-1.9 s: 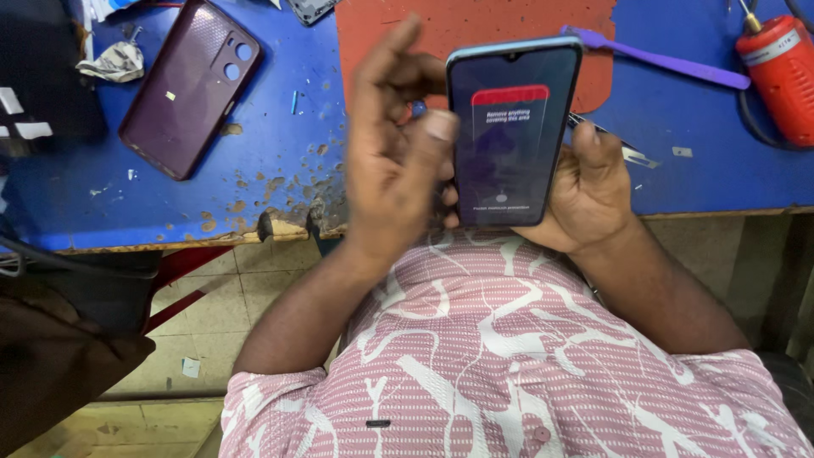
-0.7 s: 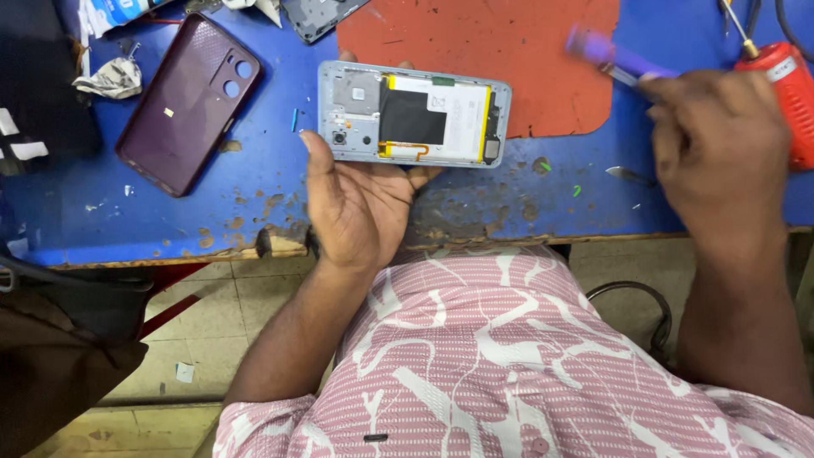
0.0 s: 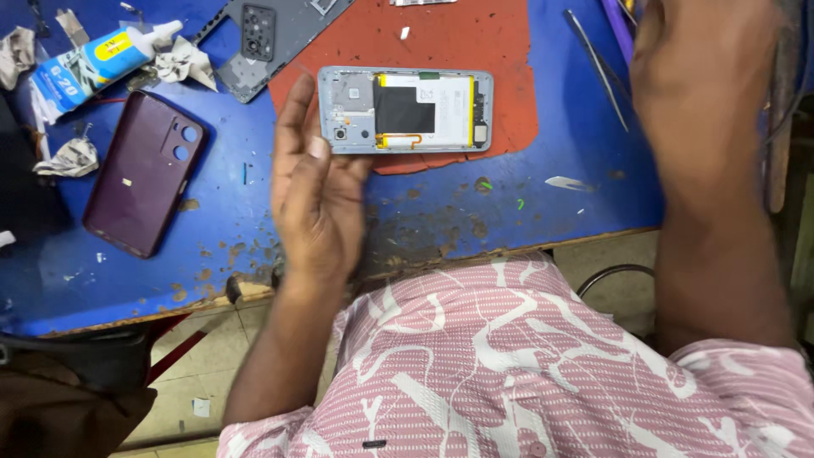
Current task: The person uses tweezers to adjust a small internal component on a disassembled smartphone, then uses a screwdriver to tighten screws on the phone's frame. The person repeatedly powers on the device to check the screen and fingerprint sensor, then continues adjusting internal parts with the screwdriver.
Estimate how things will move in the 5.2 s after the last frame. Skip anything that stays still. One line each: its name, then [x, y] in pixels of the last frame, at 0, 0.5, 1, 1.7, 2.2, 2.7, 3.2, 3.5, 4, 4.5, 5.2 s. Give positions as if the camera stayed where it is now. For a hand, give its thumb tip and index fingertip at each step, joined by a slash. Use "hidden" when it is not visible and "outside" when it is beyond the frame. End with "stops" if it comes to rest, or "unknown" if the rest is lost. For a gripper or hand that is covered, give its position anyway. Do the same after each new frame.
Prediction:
light blue smartphone with open back: [404, 111] [446, 101] [455, 99] [466, 111] [465, 113] [462, 113] [464, 113] [462, 117] [447, 111] stops
gold precision screwdriver: hidden hidden hidden [484, 18] [445, 69] [434, 77] [435, 59] hidden hidden hidden [510, 50]
left hand: [330, 148]/[320, 94] [406, 175]/[378, 55] [417, 161]/[409, 39] [359, 68]/[339, 26] [406, 172]/[382, 74] [406, 174]/[382, 74] [410, 174]/[386, 75] [410, 172]/[387, 78] [390, 98]/[363, 53] [362, 52]/[338, 22] [410, 94]/[385, 83]

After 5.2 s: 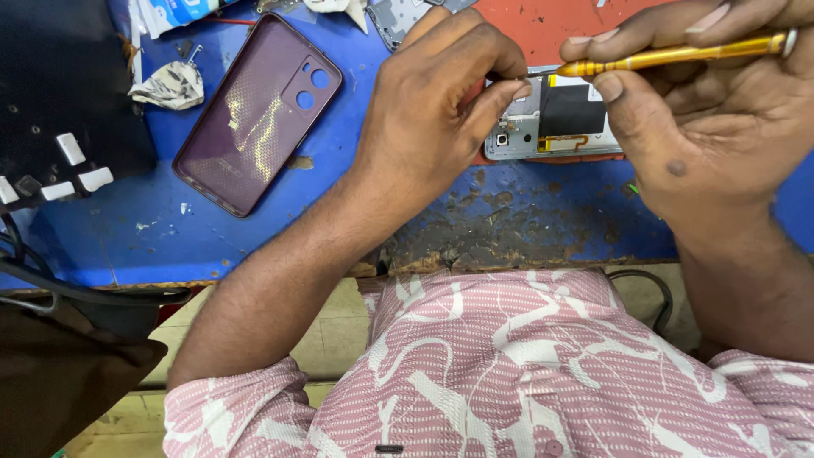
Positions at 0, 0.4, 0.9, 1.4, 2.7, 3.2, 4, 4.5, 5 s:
gold precision screwdriver: [668, 56] [645, 87] [609, 163] [573, 153] hidden [597, 139] [628, 75] [653, 23] [649, 60]
left hand: [526, 90]/[507, 76] [519, 105]/[506, 92] [504, 169]/[528, 54] [505, 170]/[528, 56] [502, 165]/[531, 53] [505, 172]/[533, 55] [473, 29]/[469, 13] [524, 73]/[508, 51] [519, 88]/[497, 77]
right hand: [621, 79]/[671, 50] [603, 99]/[671, 53] [585, 159]/[629, 152] [552, 165]/[602, 140] [548, 174]/[575, 154] [569, 152]/[589, 119] unknown

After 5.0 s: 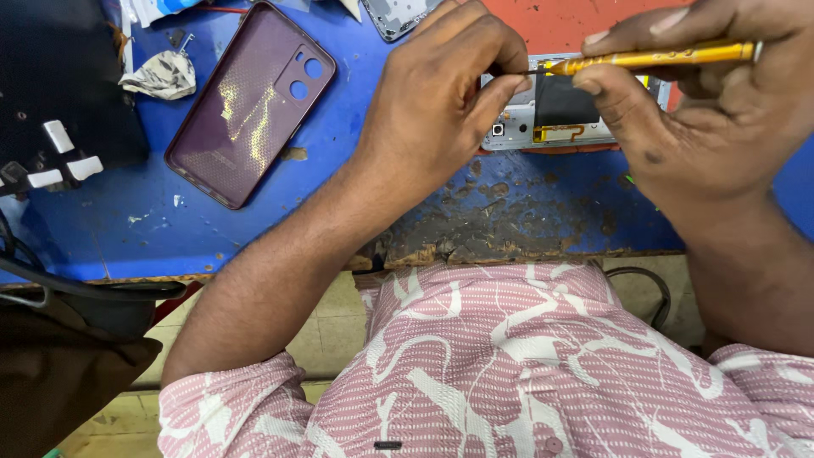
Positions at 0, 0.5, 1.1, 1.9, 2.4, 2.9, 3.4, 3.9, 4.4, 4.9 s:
gold precision screwdriver: [649, 59] [621, 56] [593, 65] [614, 34] [615, 24] [626, 20] [639, 15] [641, 31] [643, 27] [633, 47]
left hand: [519, 86]/[498, 75] [508, 113]/[513, 62] [482, 89]/[502, 64] [464, 69]/[486, 49] [459, 68]/[483, 45] [462, 46]/[470, 28] [507, 65]/[493, 41] [501, 71]/[488, 58] [501, 75]/[488, 63] [505, 81]/[488, 66]
right hand: [600, 74]/[685, 34] [608, 61]/[665, 38] [583, 59]/[616, 38] [576, 54]/[607, 39] [587, 52]/[602, 52] outside/[619, 10] [605, 76]/[631, 90] [592, 91]/[634, 93] [590, 88]/[643, 76] [586, 88]/[654, 64]

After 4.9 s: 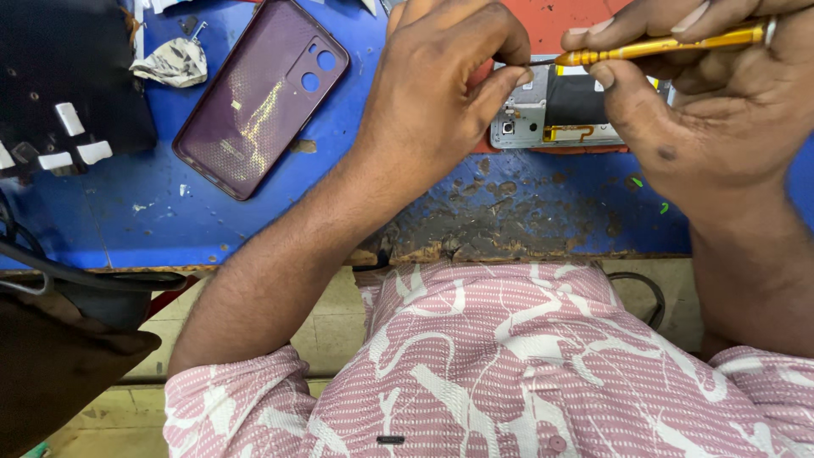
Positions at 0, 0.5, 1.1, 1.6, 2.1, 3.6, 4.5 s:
gold precision screwdriver: [655, 47] [664, 65] [616, 94] [581, 100] hidden hidden [671, 23]
left hand: [521, 78]/[506, 62] [502, 94]/[513, 59] [483, 86]/[506, 72] [479, 81]/[504, 61] [472, 63]/[494, 44] [511, 46]/outside [528, 63]/[504, 41]
right hand: [604, 88]/[676, 65] [605, 89]/[686, 59] [581, 88]/[647, 69] [572, 95]/[618, 69] [577, 108]/[603, 89] [611, 21]/outside [610, 69]/[631, 46]

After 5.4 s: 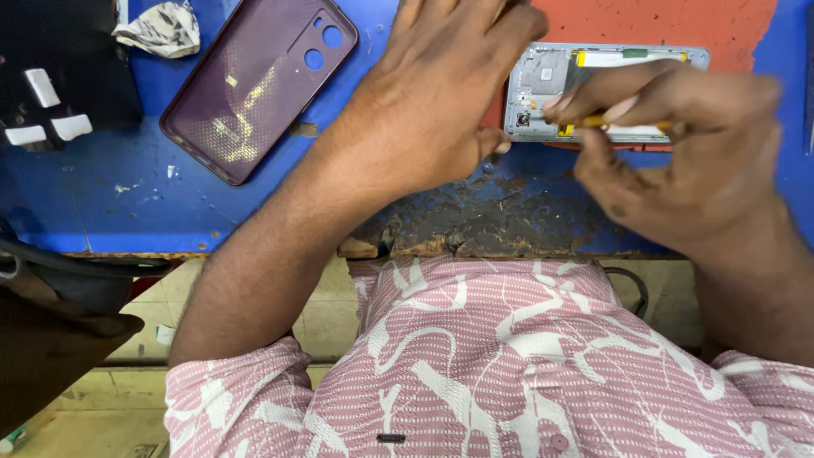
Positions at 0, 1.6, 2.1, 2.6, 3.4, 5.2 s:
gold precision screwdriver: [604, 122] hidden hidden hidden [663, 39] [544, 140]
left hand: [504, 139]/[534, 34] [460, 25]/outside [463, 19]/outside unknown
right hand: [582, 120]/[626, 107] [528, 146]/[540, 123] unknown

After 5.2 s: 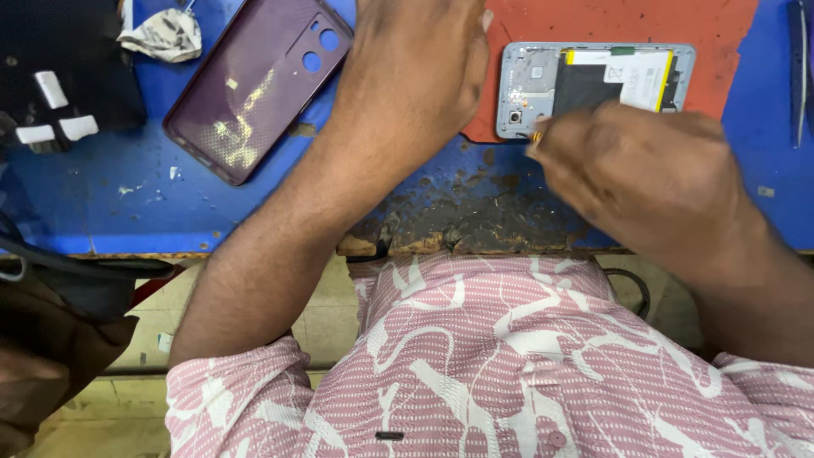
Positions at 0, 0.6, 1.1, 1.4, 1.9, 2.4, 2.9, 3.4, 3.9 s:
light blue smartphone with open back: [595, 92] [595, 92] [595, 92] [595, 92] [595, 92] [595, 92] [595, 92] [566, 86] [553, 85]
gold precision screwdriver: [539, 136] hidden hidden hidden outside [695, 21] [683, 43] [794, 76] [728, 100]

